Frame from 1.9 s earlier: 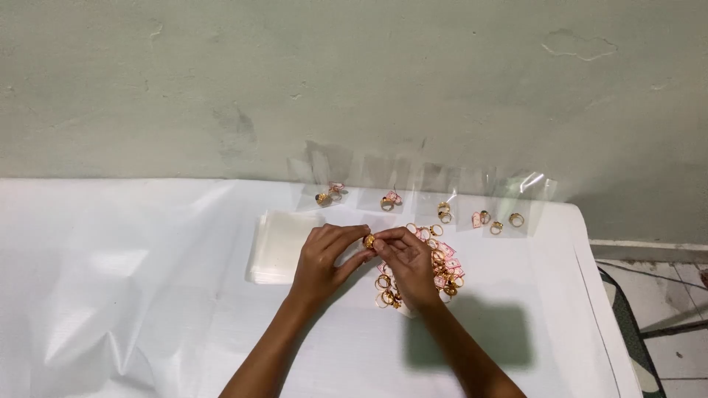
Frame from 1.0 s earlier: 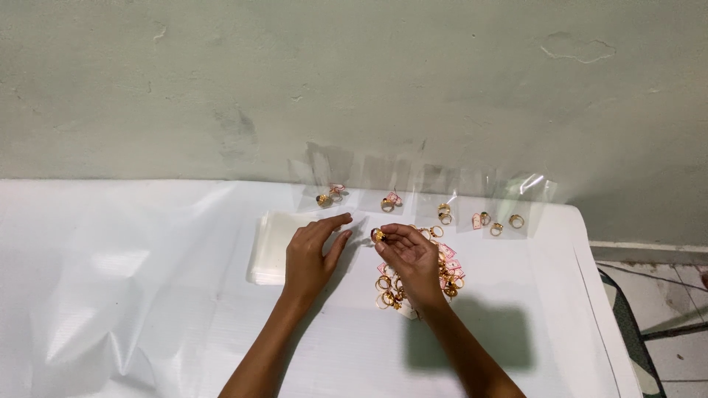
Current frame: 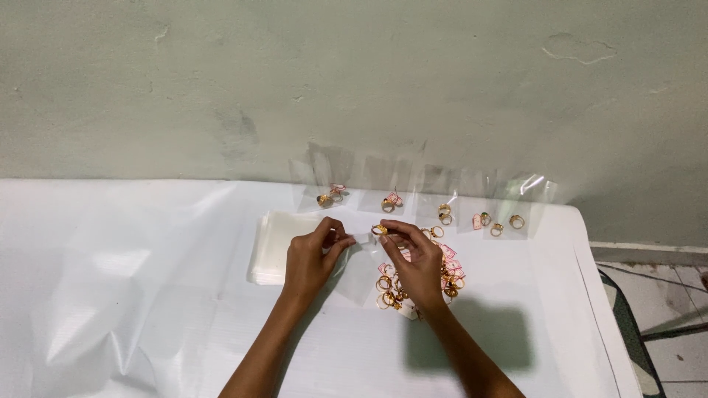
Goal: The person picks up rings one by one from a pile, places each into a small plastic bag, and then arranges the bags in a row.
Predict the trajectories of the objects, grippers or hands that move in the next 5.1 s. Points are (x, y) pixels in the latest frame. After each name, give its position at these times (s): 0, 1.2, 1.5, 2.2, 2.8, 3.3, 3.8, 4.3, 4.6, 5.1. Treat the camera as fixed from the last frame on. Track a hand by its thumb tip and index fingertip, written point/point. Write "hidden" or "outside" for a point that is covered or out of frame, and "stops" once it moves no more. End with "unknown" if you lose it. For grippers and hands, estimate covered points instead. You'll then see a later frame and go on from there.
gold ring with pink tag: (378, 230) (365, 243) (366, 243) (364, 240) (362, 241) (360, 239) (365, 245) (366, 245) (370, 250) (365, 242)
left hand: (352, 241)/(342, 237) (361, 253)/(355, 238) (360, 251)/(357, 239) (357, 246)/(352, 235) (356, 245)/(351, 235) (354, 242)/(349, 234) (359, 246)/(355, 236) (357, 246)/(355, 236) (362, 250)/(361, 241) (358, 244)/(354, 235)
right hand: (382, 240)/(384, 223) (371, 254)/(369, 240) (385, 244)/(374, 224) (388, 236)/(384, 227) (385, 243)/(384, 241) (387, 247)/(379, 237) (384, 249)/(382, 243) (386, 250)/(384, 246) (383, 249)/(380, 244) (381, 248)/(378, 243)

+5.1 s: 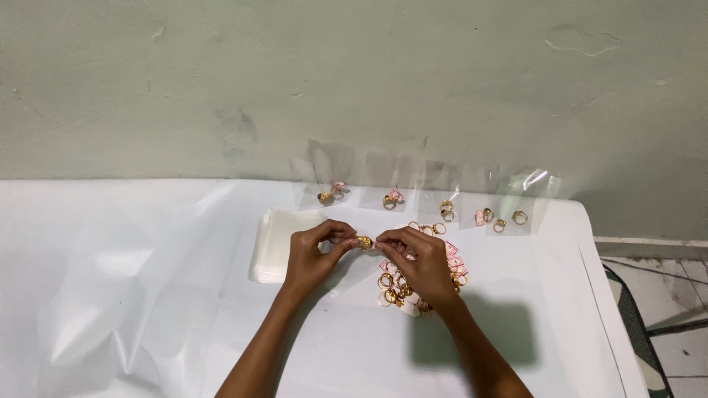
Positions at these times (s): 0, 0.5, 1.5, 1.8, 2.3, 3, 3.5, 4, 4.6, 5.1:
gold ring with pink tag: (365, 241) (363, 239) (367, 244) (367, 241) (367, 240) (360, 238) (357, 243) (355, 267) (363, 238) (356, 234)
small clear plastic bag: (356, 271) (356, 270) (359, 268) (359, 265) (358, 264) (359, 262) (360, 261) (363, 256) (370, 235) (366, 235)
left hand: (358, 243)/(354, 234) (357, 241)/(354, 232) (360, 245)/(356, 235) (359, 243)/(355, 234) (362, 248)/(357, 231) (361, 248)/(354, 231) (365, 252)/(358, 228) (361, 248)/(355, 225) (366, 250)/(355, 220) (349, 237)/(350, 228)
right hand: (381, 247)/(378, 242) (382, 243)/(377, 238) (377, 246)/(374, 240) (372, 251)/(372, 237) (376, 248)/(372, 233) (374, 249)/(369, 238) (368, 253)/(363, 241) (376, 246)/(372, 231) (395, 231)/(389, 227) (387, 234)/(382, 228)

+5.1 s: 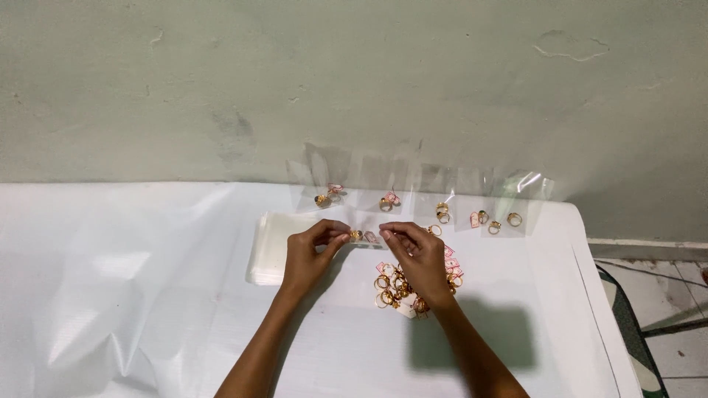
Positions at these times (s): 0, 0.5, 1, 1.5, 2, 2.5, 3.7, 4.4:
gold ring with pink tag: (355, 235) (315, 208) (367, 236) (381, 218) (471, 200) (451, 216) (443, 209) (442, 209)
small clear plastic bag: (365, 237) (315, 225) (371, 239) (384, 218) (477, 195) (459, 202) (446, 199) (445, 200)
left hand: (348, 238)/(349, 229) (303, 218)/(283, 203) (352, 240)/(341, 225) (348, 238)/(347, 223) stops
right hand: (386, 235)/(381, 230) (397, 228)/(392, 222) (389, 234)/(386, 227) (403, 221)/(399, 217) (498, 205)/(491, 199) (480, 215)/(472, 209) (458, 215)/(461, 211) (450, 212)/(450, 207)

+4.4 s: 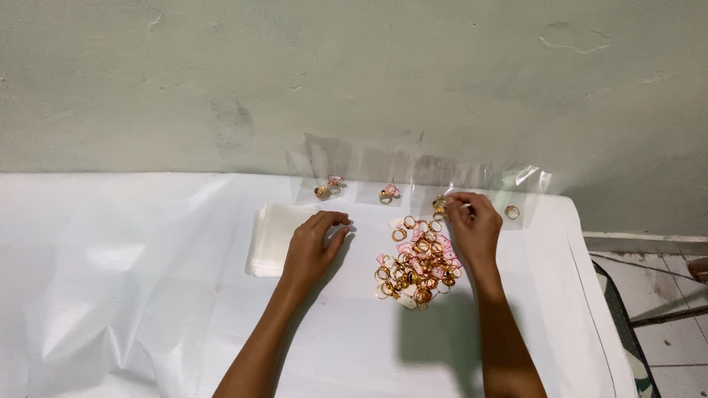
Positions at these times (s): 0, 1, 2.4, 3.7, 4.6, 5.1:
gold ring with pink tag: (409, 222) (401, 220) (356, 231) (343, 224) stops
left hand: (345, 230)/(347, 220) (351, 234)/(352, 224) (362, 244)/(351, 226) (349, 235)/(346, 216) (345, 230)/(344, 210) (346, 225)/(347, 208)
right hand: (448, 205)/(448, 199) (402, 227)/(402, 227) (372, 243)/(369, 234) (380, 231)/(379, 225) (390, 227)/(388, 213) (385, 230)/(387, 221)

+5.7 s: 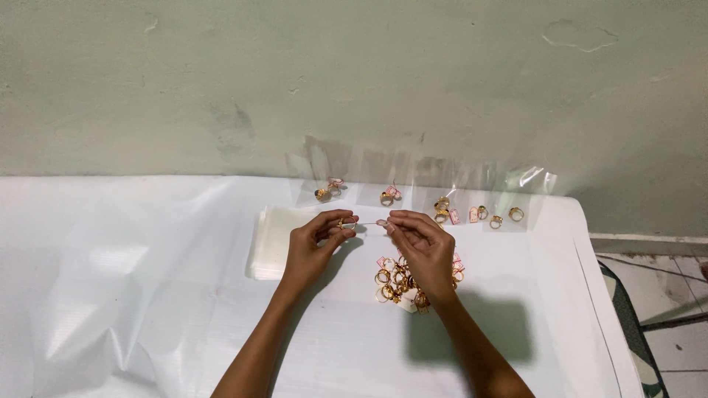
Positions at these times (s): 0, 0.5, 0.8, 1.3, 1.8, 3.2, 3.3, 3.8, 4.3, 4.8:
gold ring with pink tag: (341, 223) (348, 225) (354, 227) (360, 234) (361, 235) (363, 236) (363, 235) (361, 229) (360, 227) (355, 220)
left hand: (351, 232)/(351, 212) (351, 229)/(357, 212) (356, 236)/(359, 216) (368, 247)/(373, 225) (363, 242)/(363, 228) (362, 243)/(367, 228) (361, 243)/(365, 228) (360, 238)/(360, 220) (361, 236)/(360, 219) (356, 228)/(353, 211)
right hand: (388, 229)/(390, 220) (382, 232)/(381, 221) (380, 234)/(376, 225) (369, 245)/(368, 234) (367, 243)/(365, 235) (367, 243)/(370, 231) (369, 242)/(371, 230) (372, 240)/(373, 229) (367, 245)/(369, 220) (380, 234)/(380, 221)

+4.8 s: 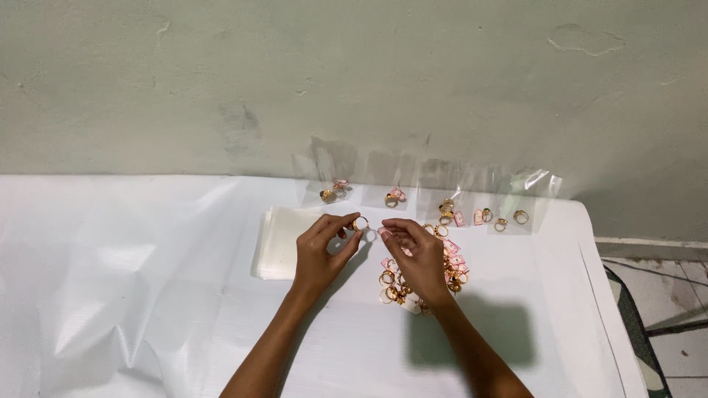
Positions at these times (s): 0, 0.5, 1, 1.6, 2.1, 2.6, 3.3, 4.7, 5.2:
gold ring with pink tag: (360, 223) (377, 245) (378, 243) (372, 235) (366, 233) (367, 233) (364, 236) (369, 244) (371, 244)
left hand: (361, 231)/(358, 214) (373, 252)/(381, 241) (372, 250)/(378, 239) (367, 243)/(371, 230) (362, 239)/(366, 226) (361, 240)/(365, 226) (362, 238)/(364, 232) (367, 250)/(372, 238) (371, 252)/(375, 238)
right hand: (385, 237)/(385, 224) (382, 242)/(380, 235) (383, 244)/(376, 235) (384, 242)/(380, 226) (381, 240)/(378, 226) (377, 240)/(377, 228) (374, 247)/(371, 237) (373, 250)/(370, 241) (375, 250)/(371, 246)

